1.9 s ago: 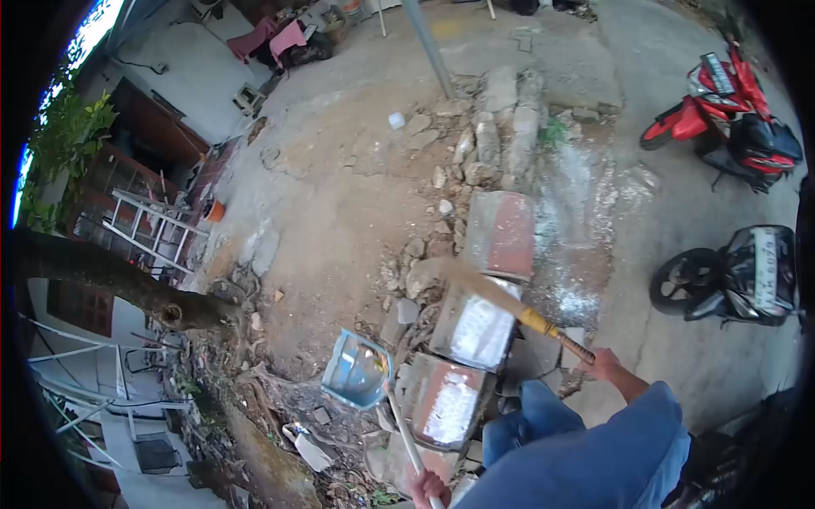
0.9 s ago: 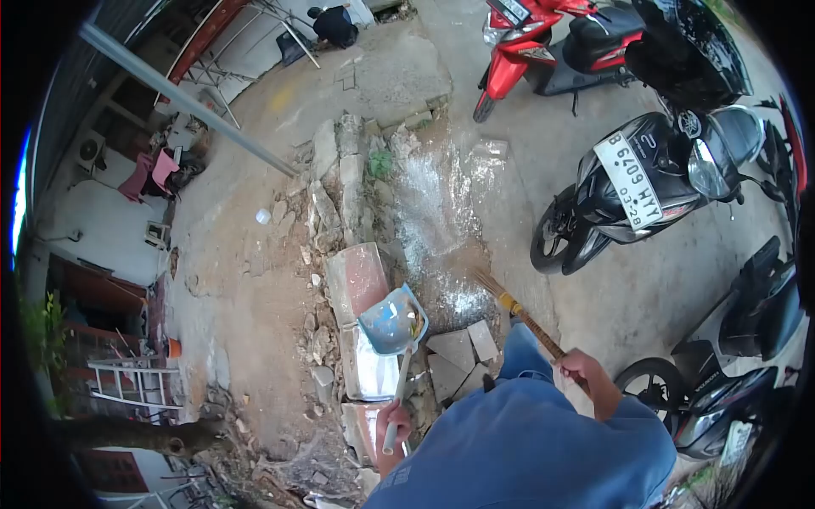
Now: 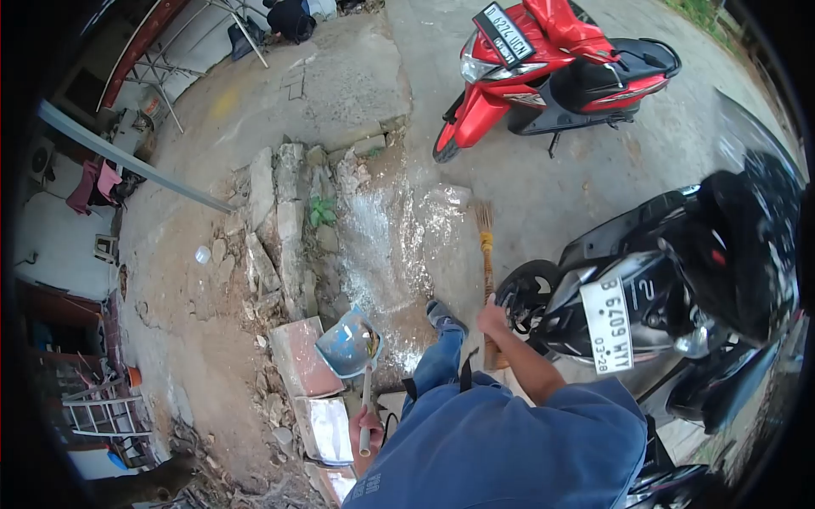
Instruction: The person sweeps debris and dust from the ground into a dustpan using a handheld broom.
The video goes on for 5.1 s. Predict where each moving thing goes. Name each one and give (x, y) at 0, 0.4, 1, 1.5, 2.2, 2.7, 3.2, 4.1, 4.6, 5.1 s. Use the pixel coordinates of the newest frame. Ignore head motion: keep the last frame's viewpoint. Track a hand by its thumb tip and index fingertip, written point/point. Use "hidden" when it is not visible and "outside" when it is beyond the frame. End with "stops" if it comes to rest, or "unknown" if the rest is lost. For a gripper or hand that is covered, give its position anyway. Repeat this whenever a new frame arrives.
stick broom with wooden handle: (488, 274) (424, 285) (421, 178) (397, 178) (375, 183) (376, 195) (403, 165) (421, 183) (399, 186) (420, 164)
blue dustpan with long white handle: (350, 344) (337, 259) (309, 220) (302, 246) (308, 266) (301, 271) (305, 265) (314, 266) (312, 268) (304, 267)
left hand: (362, 406)/(360, 420) (343, 336)/(339, 347) (345, 297)/(344, 305) (369, 285)/(374, 287) (382, 289)/(390, 293) (374, 299)/(380, 301) (375, 288)/(381, 292) (380, 292)/(387, 297) (370, 297)/(375, 304) (371, 294)/(378, 301)
right hand: (483, 311)/(496, 292) (436, 303)/(440, 290) (438, 193)/(437, 180) (426, 176)/(415, 173) (405, 173)/(397, 173) (401, 192)/(393, 189) (420, 175)/(417, 169) (442, 185)/(439, 179) (432, 182)/(423, 176) (448, 166)/(438, 158)

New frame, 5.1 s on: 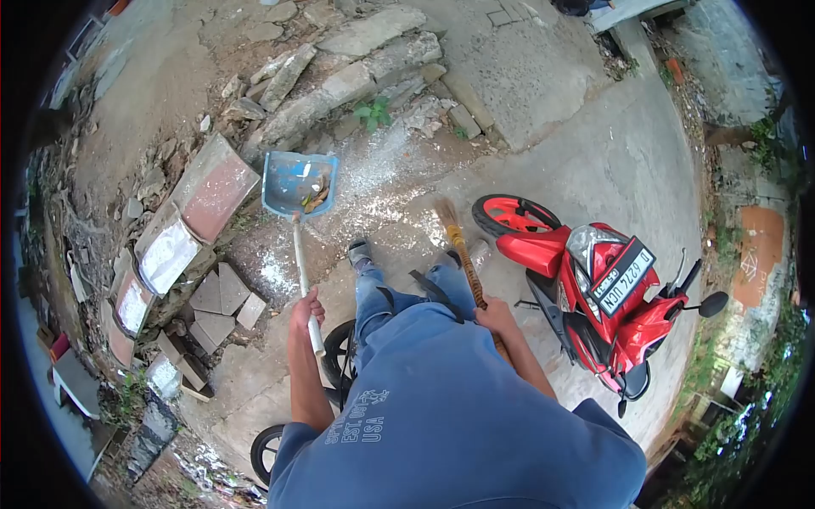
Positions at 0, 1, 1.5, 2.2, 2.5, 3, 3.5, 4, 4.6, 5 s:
stick broom with wooden handle: (470, 271) (466, 302) (463, 285) (470, 277) (470, 294) (475, 305) (463, 273) (424, 274) (470, 289) (435, 283)
blue dustpan with long white handle: (299, 186) (319, 175) (315, 183) (360, 178) (362, 175) (342, 183) (335, 185) (322, 190) (297, 198) (292, 207)
left hand: (314, 286)/(312, 298) (310, 270)/(308, 283) (315, 269)/(313, 279) (356, 249)/(354, 258) (354, 249)/(351, 258) (345, 252)/(340, 264) (341, 257)/(339, 268) (335, 257)/(334, 267) (320, 263)/(318, 275) (318, 272)/(318, 285)
right hand: (477, 308)/(482, 288) (467, 328)/(476, 315) (468, 324)/(473, 306) (471, 321)/(480, 300) (472, 323)/(478, 314) (478, 332)/(484, 322) (480, 307)/(475, 291) (430, 295)/(434, 278) (493, 320)/(491, 308) (444, 295)/(442, 298)

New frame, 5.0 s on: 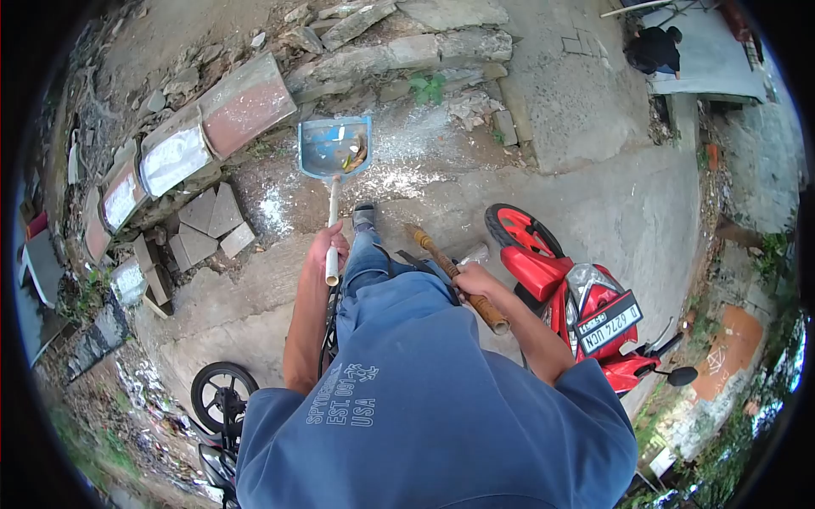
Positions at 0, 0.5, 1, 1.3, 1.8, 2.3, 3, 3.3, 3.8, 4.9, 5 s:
stick broom with wooden handle: (451, 270) (442, 246) (472, 244) (475, 278) (483, 296) (430, 306) (386, 301) (383, 321) (359, 289) (391, 278) (375, 273)
blue dustpan with long white handle: (335, 148) (329, 149) (328, 140) (344, 142) (404, 151) (418, 177) (400, 186) (381, 169) (372, 160) (359, 158) (355, 158)
left hand: (338, 221)/(334, 234) (335, 217)/(330, 229) (333, 212)/(327, 226) (337, 214)/(330, 227) (354, 231)/(346, 245) (345, 229)/(332, 237) (338, 229)/(327, 233) (328, 224)/(317, 227) (318, 211)/(307, 216) (309, 215)/(299, 222) (307, 215)/(298, 222)
right hand: (455, 283)/(453, 286) (446, 264)/(444, 251) (478, 267)/(483, 247) (471, 302)/(481, 294) (466, 337)/(480, 317) (410, 341)/(428, 326) (362, 340)/(382, 326) (360, 343)/(379, 332) (346, 331)/(361, 311) (366, 310)/(382, 298) (360, 303)/(372, 291)

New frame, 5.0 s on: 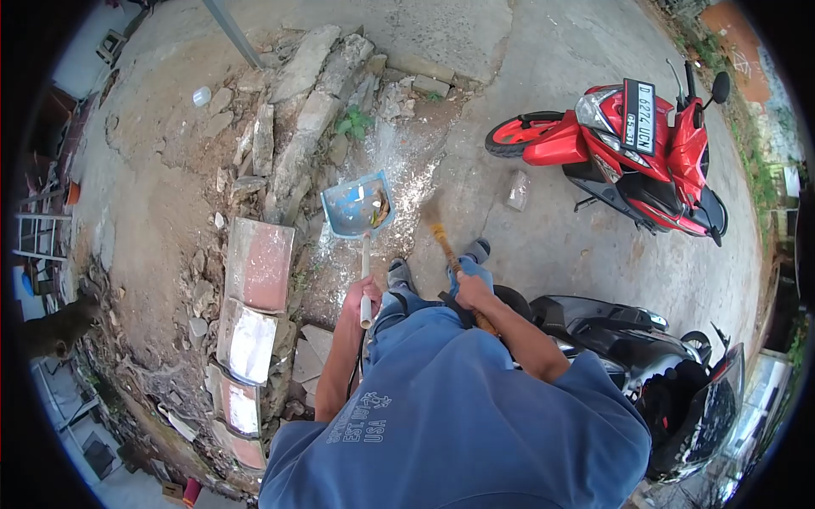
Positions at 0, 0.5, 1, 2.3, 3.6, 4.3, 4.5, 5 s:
stick broom with wooden handle: (453, 262) (457, 237) (425, 227) (419, 256) (422, 267) (418, 258) (437, 239) (439, 176)
blue dustpan with long white handle: (357, 207) (339, 204) (342, 210) (340, 216) (317, 229) (307, 241) (304, 246) (317, 225)
left hand: (368, 274)/(367, 283) (357, 283)/(355, 293) (357, 293)/(354, 306) (359, 292)/(356, 304) (346, 300)/(346, 312) (347, 306)/(346, 321) (355, 304)/(354, 316) (384, 284)/(388, 290)
right hand: (465, 292)/(465, 276) (465, 275)/(466, 253) (440, 252)/(438, 235) (433, 282)/(433, 266) (442, 294)/(440, 277) (437, 273)/(443, 272) (464, 258)/(478, 251) (479, 159)/(482, 148)

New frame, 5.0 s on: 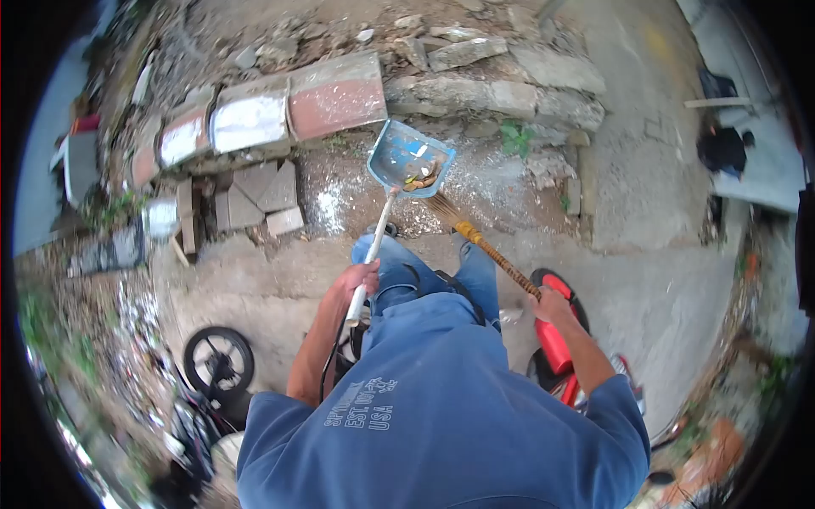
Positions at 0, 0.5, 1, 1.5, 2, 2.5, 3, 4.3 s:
stick broom with wooden handle: (502, 261) (445, 251) (377, 261) (402, 265) (347, 282) (411, 282) (381, 271) (418, 288)
blue dustpan with long white handle: (410, 160) (365, 182) (234, 267) (228, 273) (224, 259) (215, 277) (230, 270) (232, 287)
left hand: (377, 256)/(372, 263) (431, 361)/(437, 368) (322, 387)/(327, 395) (304, 382)/(306, 391) (296, 374)/(300, 386) (290, 370)/(295, 381) (299, 370)/(303, 383) (302, 371)/(306, 380)
right hand: (531, 295)/(542, 293) (478, 270)/(467, 252) (403, 294)/(398, 266) (430, 292)/(427, 278) (383, 300)/(378, 288) (450, 319)/(446, 299) (407, 292)/(404, 277) (464, 323)/(456, 304)

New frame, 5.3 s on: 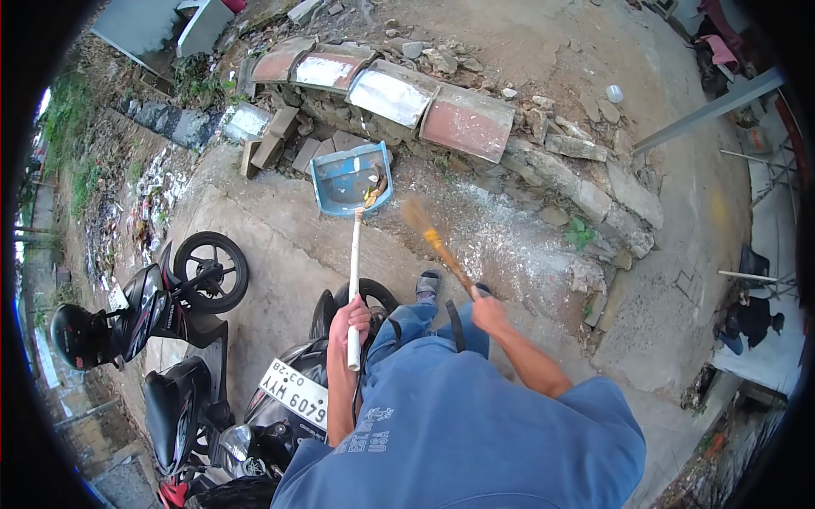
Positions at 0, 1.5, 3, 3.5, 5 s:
stick broom with wooden handle: (452, 265) (498, 263) (538, 252) (558, 281) (539, 288)
blue dustpan with long white handle: (352, 179) (375, 177) (457, 168) (472, 170) (467, 168)
left hand: (355, 295)/(355, 306) (365, 292)/(363, 302) (433, 284)/(432, 297) (450, 283)/(450, 293) (436, 289)/(437, 303)
right hand: (480, 309)/(477, 289) (513, 291)/(515, 289) (553, 287)/(554, 276) (566, 323)/(569, 311) (534, 320)/(540, 315)

